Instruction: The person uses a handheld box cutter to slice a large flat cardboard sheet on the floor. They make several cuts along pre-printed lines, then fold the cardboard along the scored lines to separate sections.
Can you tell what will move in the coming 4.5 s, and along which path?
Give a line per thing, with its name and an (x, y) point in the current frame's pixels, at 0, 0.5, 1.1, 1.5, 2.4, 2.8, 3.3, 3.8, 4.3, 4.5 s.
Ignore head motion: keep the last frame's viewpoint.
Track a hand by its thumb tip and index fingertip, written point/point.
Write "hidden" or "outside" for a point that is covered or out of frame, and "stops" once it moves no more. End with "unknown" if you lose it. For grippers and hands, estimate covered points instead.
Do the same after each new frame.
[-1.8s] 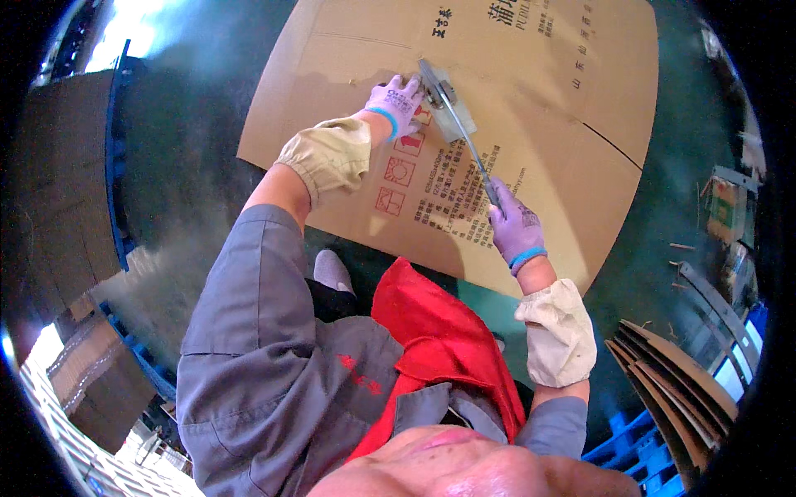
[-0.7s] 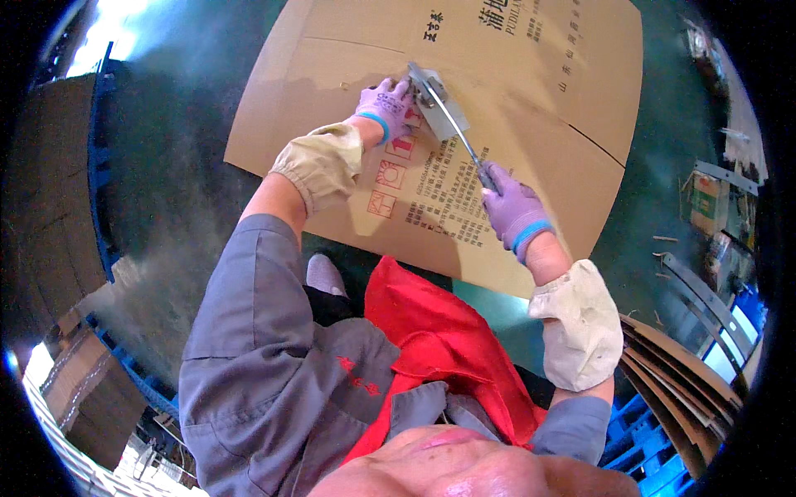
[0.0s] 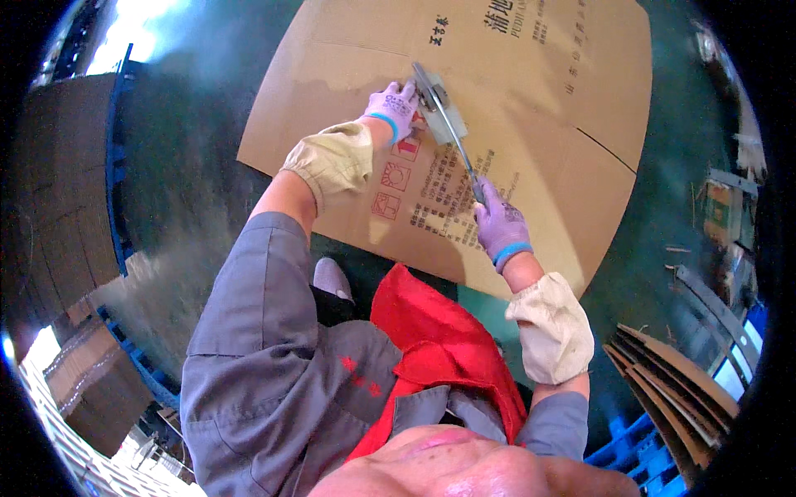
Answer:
long-handled metal tool with flat base plate: (453, 133) (456, 129) (457, 126) (461, 130) (534, 210) (610, 271) (635, 320) (651, 328) (651, 336) (651, 336)
flattened printed cardboard box: (473, 108) (473, 108) (473, 108) (473, 108) (473, 108) (488, 109) (496, 143) (499, 121) (668, 76) (668, 76)
left hand: (409, 131)/(414, 96) (410, 130)/(415, 95) (412, 128)/(418, 93) (414, 127)/(419, 93) (419, 267)/(448, 251) (433, 269)/(445, 264) (408, 253)/(428, 240) (338, 226)/(347, 208) (401, 295)/(392, 282) (406, 299)/(398, 284)
right hand: (480, 206)/(483, 178) (487, 206)/(489, 176) (486, 206)/(489, 177) (487, 201)/(490, 175) (552, 306)/(557, 278) (569, 361)/(580, 337) (582, 386)/(595, 364) (608, 381)/(618, 363) (610, 387)/(620, 370) (610, 388)/(619, 371)

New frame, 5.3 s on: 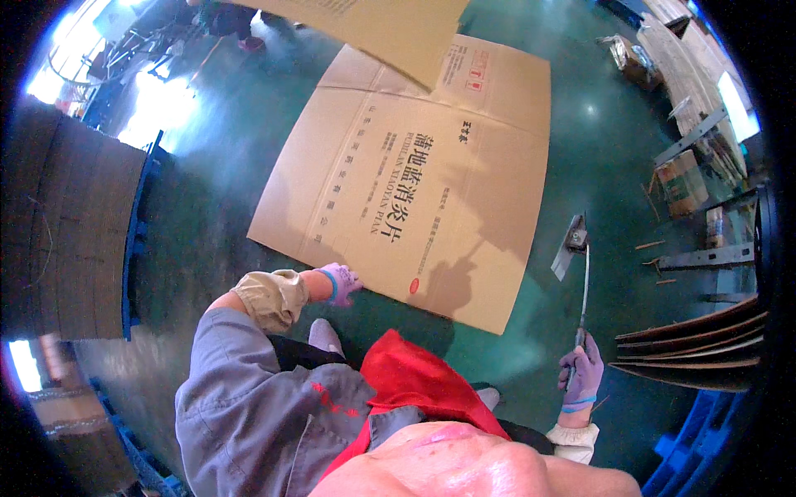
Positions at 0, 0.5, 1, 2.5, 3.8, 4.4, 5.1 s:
long-handled metal tool with flat base plate: (587, 273) (584, 277) (576, 282) (570, 299) (578, 308) (617, 207) (475, 179)
flattened printed cardboard box: (420, 164) (420, 164) (415, 167) (416, 157) (400, 152) (407, 125) (411, 128)
left hand: (348, 304)/(356, 286) (353, 303)/(361, 284) (368, 298)/(386, 272) (346, 296)/(359, 287) (398, 266)/(408, 247) (401, 290)/(415, 278) (493, 218)/(488, 215)
right hand: (578, 347)/(585, 332) (578, 344)/(582, 329) (572, 341)/(575, 328) (561, 348)/(561, 343) (565, 356)/(565, 349) (625, 266)/(622, 257) (499, 233)/(496, 221)

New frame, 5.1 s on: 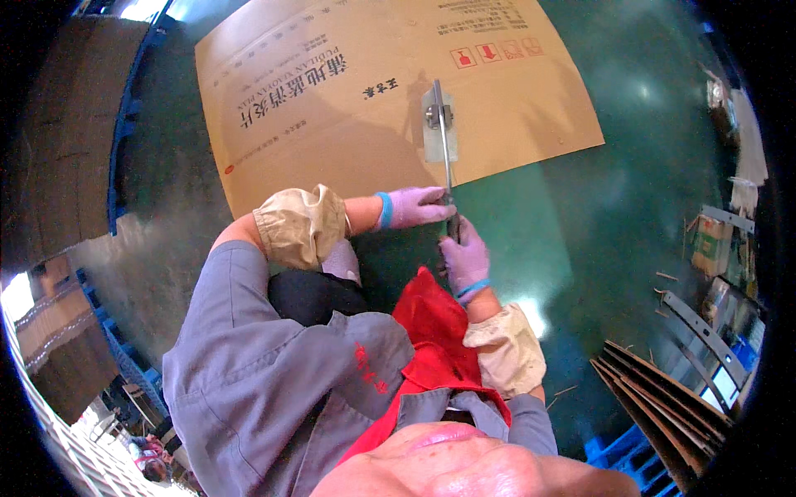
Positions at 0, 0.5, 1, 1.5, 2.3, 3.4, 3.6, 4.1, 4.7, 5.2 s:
long-handled metal tool with flat base plate: (445, 154) (396, 158) (384, 144) (371, 133) (404, 139) (391, 154) (395, 153) (396, 161) (400, 155) (402, 161)
left hand: (447, 214)/(447, 203) (394, 201)/(389, 179) (365, 188)/(369, 163) (336, 169)/(348, 148) (380, 197)/(385, 162) (350, 203)/(366, 173) (357, 203)/(375, 171) (365, 209)/(376, 180) stops
right hand: (442, 238)/(450, 218) (374, 251)/(384, 220) (505, 173)/(510, 153) (554, 150)/(548, 120) (452, 135)/(437, 104) (447, 149)/(432, 126) (446, 149)/(433, 128) (447, 152)/(433, 128) (447, 147)/(433, 125) (451, 151)/(442, 134)

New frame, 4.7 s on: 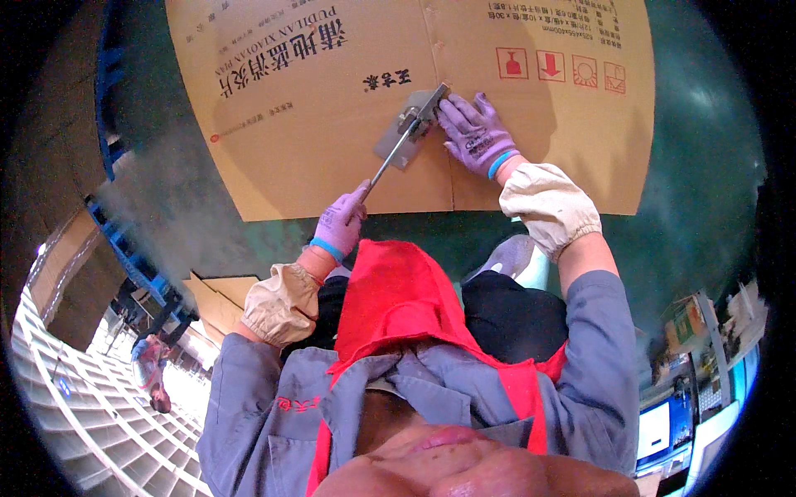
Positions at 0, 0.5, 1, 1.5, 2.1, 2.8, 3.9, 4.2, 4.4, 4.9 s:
long-handled metal tool with flat base plate: (392, 154) (397, 145) (387, 145) (388, 143) (394, 142) (394, 137) (392, 146) (386, 133) (381, 133) (368, 128)
left hand: (354, 211)/(369, 181) (356, 195)/(366, 167) (346, 208)/(360, 171) (350, 204)/(363, 169) (355, 203)/(365, 170) (353, 196)/(366, 163) (359, 231)/(351, 207) (353, 225)/(349, 198) (347, 225)/(346, 197) (322, 223)/(326, 193)
right hand: (449, 145)/(439, 114) (453, 149)/(448, 123) (446, 142)/(437, 108) (443, 142)/(436, 109) (446, 142)/(442, 111) (444, 139)/(443, 100) (443, 129)/(441, 88) (448, 124)/(439, 86) (444, 121)/(435, 83) (439, 120)/(432, 80)

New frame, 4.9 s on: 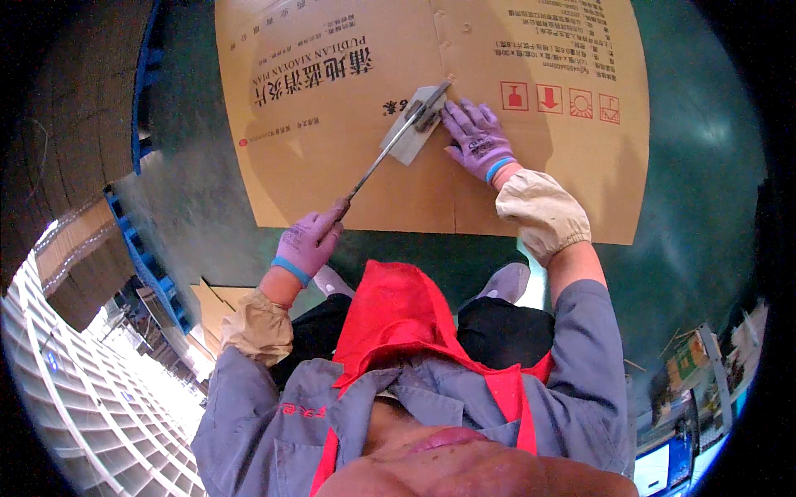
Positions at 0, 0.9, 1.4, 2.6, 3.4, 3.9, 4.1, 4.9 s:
long-handled metal tool with flat base plate: (384, 150) (385, 144) (382, 142) (386, 143) (385, 138) (391, 135) stops
left hand: (336, 231)/(342, 205) (330, 215)/(340, 190) (325, 211)/(339, 188) (331, 209)/(340, 185) (331, 211)/(342, 181) (339, 200)/(349, 174) (347, 203)/(355, 179) (339, 196)/(350, 170)

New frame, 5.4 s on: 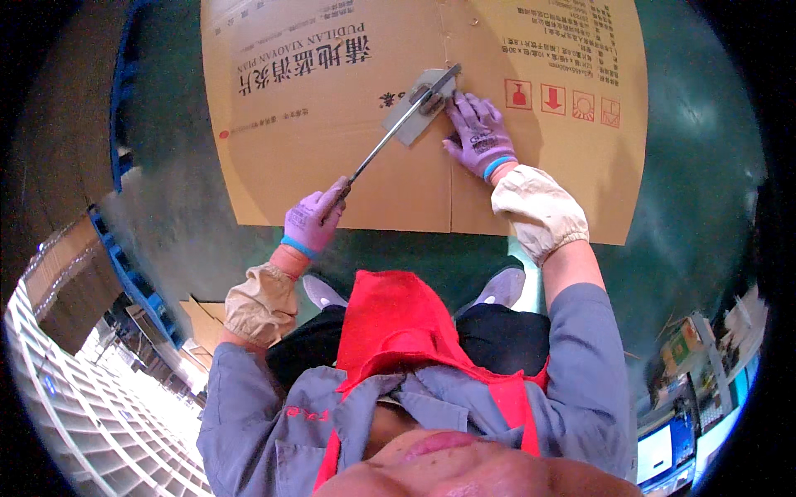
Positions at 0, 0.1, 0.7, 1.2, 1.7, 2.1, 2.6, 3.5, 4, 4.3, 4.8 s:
long-handled metal tool with flat base plate: (388, 137) (385, 138) (355, 185) (319, 284) (260, 298) (270, 271) (363, 157) (400, 138) (395, 131) stops
left hand: (339, 207)/(344, 181) (336, 210)/(341, 183) (324, 285)/(317, 254) (315, 353)/(304, 322) (281, 348)/(267, 320) (286, 330)/(276, 296) (329, 257)/(317, 216) (342, 229)/(347, 196) (328, 217)/(336, 184) (332, 215)/(339, 188) (335, 212)/(343, 187)
right hand: (448, 141)/(452, 105) (449, 138)/(452, 102) (430, 98)/(409, 71) (405, 124)/(390, 121) (427, 143)/(406, 110) (449, 128)/(432, 90) (456, 165)/(444, 139) (465, 131)/(462, 93) (460, 131)/(459, 96) (460, 134)/(455, 102) (460, 134)/(457, 103)

